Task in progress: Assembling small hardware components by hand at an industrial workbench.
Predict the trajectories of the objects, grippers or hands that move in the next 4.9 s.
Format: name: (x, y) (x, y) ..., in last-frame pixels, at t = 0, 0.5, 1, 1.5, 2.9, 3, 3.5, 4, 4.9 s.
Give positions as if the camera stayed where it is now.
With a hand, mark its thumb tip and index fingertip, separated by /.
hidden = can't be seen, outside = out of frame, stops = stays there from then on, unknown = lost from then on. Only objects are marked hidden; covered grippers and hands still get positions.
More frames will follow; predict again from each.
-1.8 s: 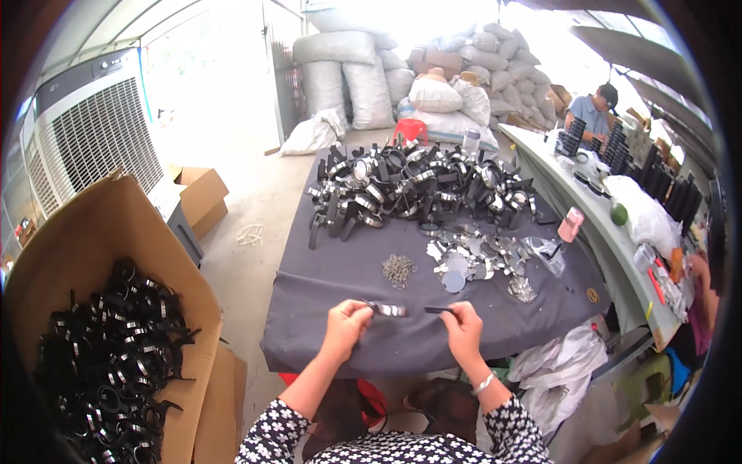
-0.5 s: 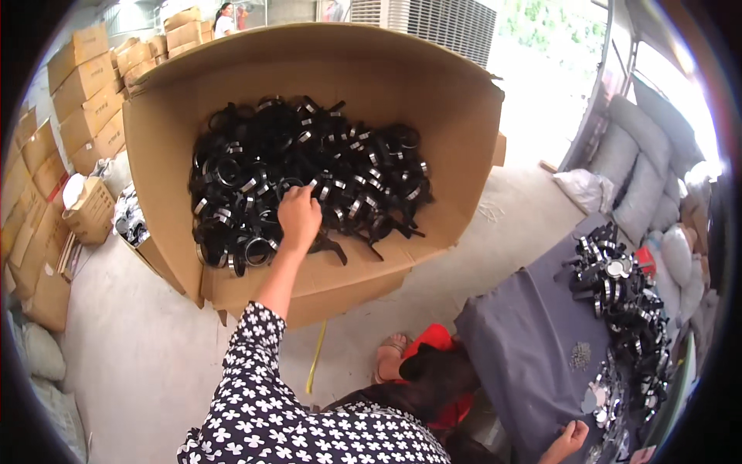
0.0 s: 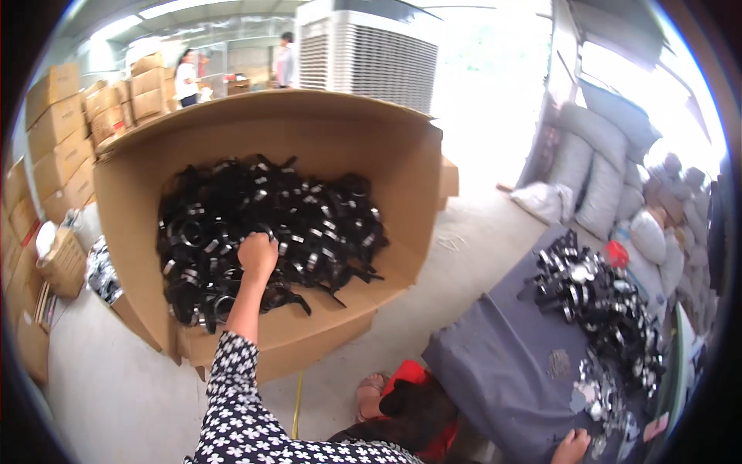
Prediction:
black handled ring with steel band: (262, 232) (534, 369) (532, 386) stops
left hand: (276, 244)/(270, 246) (524, 365)/(527, 369) (526, 392)/(533, 369) (523, 401)/(534, 381) (527, 400)/(537, 385) (527, 394)/(535, 387) stops
right hand: (574, 429)/(578, 428) (511, 400)/(506, 397) (541, 399)/(537, 406) (584, 401)/(585, 396) (535, 397)/(539, 393) (534, 398)/(538, 393) (564, 367)/(567, 365) (561, 383)/(560, 385) (550, 374)/(550, 374)

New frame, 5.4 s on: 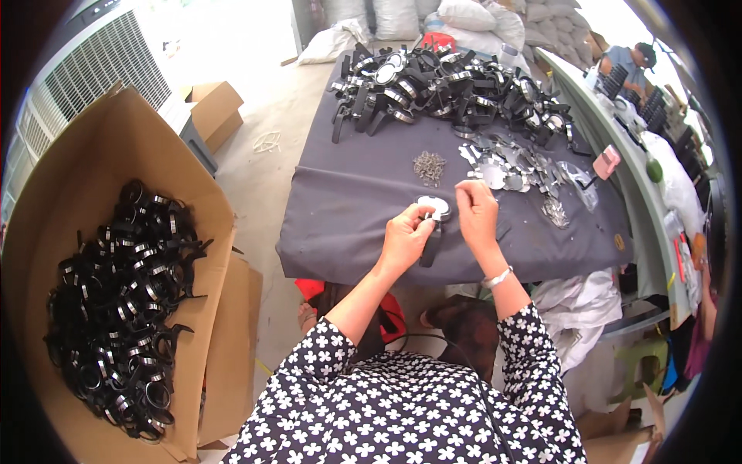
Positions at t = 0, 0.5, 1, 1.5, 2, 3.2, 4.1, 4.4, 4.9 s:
left hand: (431, 220)/(435, 213) (432, 211)/(436, 203) (431, 214)/(437, 207) (421, 214)/(426, 206) stops
right hand: (461, 189)/(461, 188) (454, 216)/(456, 215) (445, 215)/(446, 214) (482, 209)/(482, 210) (539, 210)/(538, 211) (535, 205)/(533, 205) (528, 211)/(527, 210) (529, 207)/(528, 208) (534, 205)/(533, 205)

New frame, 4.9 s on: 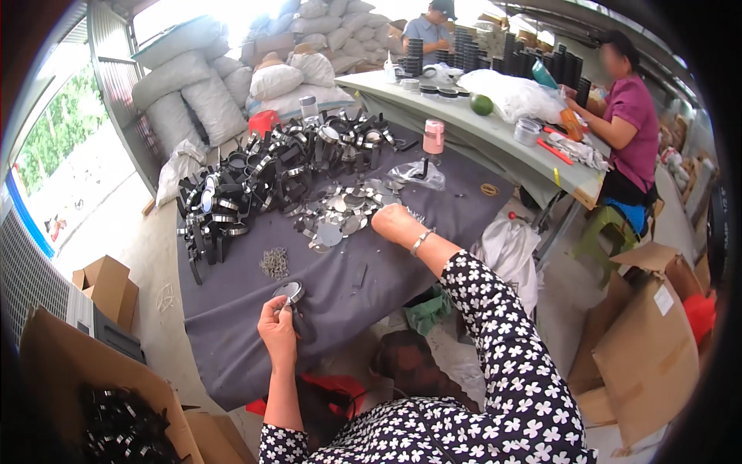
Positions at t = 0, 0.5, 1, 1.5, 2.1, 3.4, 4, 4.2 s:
right hand: (384, 226)/(384, 225) (339, 272)/(338, 266) (318, 290)/(318, 286) (317, 290)/(317, 287) (317, 290)/(317, 286) (310, 294)/(307, 291) (300, 296)/(296, 294) (295, 298)/(291, 291)

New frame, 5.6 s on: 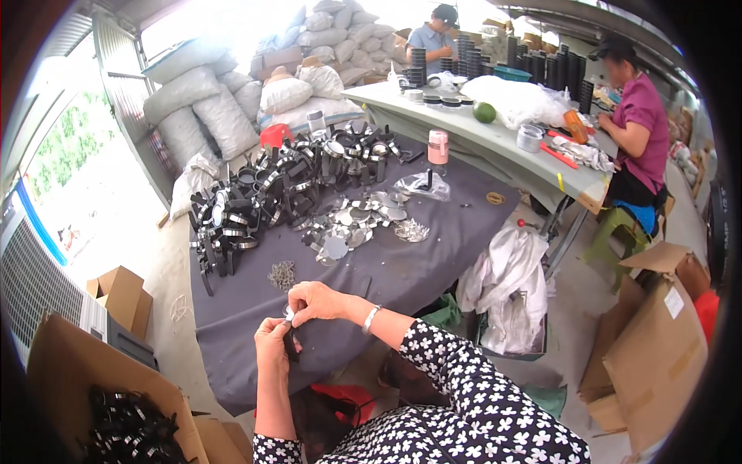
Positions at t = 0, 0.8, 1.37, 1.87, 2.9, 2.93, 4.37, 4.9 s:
black handled ring with steel band: (291, 320) (295, 318) (291, 319) (302, 315) (301, 320) (300, 320) (298, 279) hidden
round metal lid disc: hidden (297, 304) (290, 309) (303, 308) hidden hidden (299, 275) hidden
left hand: (286, 321)/(284, 322) (290, 318)/(289, 323) (288, 321)/(287, 323) (289, 321)/(288, 323) (299, 323)/(299, 326) (296, 327)/(297, 329) (285, 292)/(287, 295) (267, 301)/(265, 290)
right hand: (295, 323)/(298, 310) (294, 324)/(296, 320) (296, 323)/(295, 317) (339, 290)/(345, 280) (306, 327)/(306, 314) (305, 328)/(306, 315) (367, 284)/(375, 281) (359, 286)/(365, 282)

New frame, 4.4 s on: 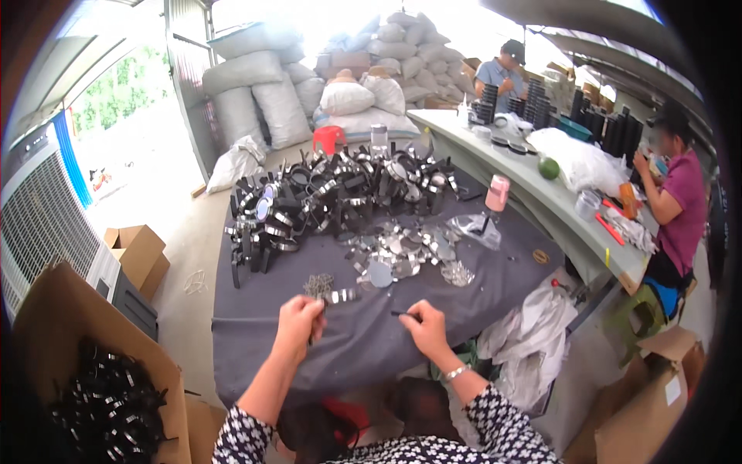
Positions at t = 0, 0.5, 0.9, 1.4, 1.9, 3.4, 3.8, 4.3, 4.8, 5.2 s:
black handled ring with steel band: hidden hidden hidden (122, 432) (224, 362) (317, 334) (318, 330) stops
small flat black tool: (403, 314) (395, 313) (408, 302) (414, 301) (420, 307) stops
left hand: (322, 307)/(322, 310) (300, 312)/(300, 299) (151, 436)/(146, 431) (129, 430)/(127, 434) (212, 373)/(213, 368) (319, 350)/(306, 323) (332, 348)/(301, 316) (335, 345)/(313, 317) (335, 344)/(322, 320) (334, 343)/(325, 323)
right hand: (404, 316)/(412, 316) (395, 317)/(403, 314) (417, 297)/(417, 295) (421, 297)/(422, 291) (296, 365)/(293, 379) (359, 287)/(358, 285) (329, 328)/(328, 324) (331, 332)/(331, 329) stops

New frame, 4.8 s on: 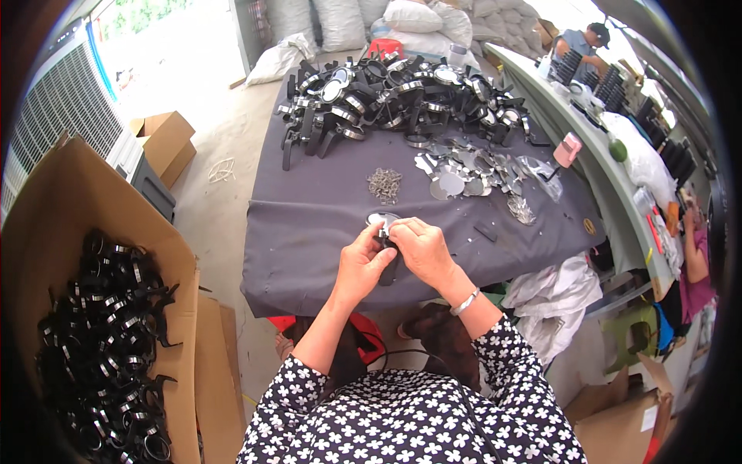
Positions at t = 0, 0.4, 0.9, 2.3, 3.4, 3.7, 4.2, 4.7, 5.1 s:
left hand: (392, 250)/(381, 221) (391, 249)/(383, 225) (377, 239)/(380, 231) (377, 235)/(381, 228) (371, 237)/(375, 231) (369, 238)/(373, 231) (371, 237)/(375, 230) stops
right hand: (396, 241)/(396, 234) (391, 240)/(394, 233) (399, 219)/(401, 217) (402, 229)/(403, 228) (499, 206)/(499, 209) (507, 211)/(506, 211) (508, 211)/(507, 209) (430, 235)/(428, 233) (398, 235)/(395, 231)

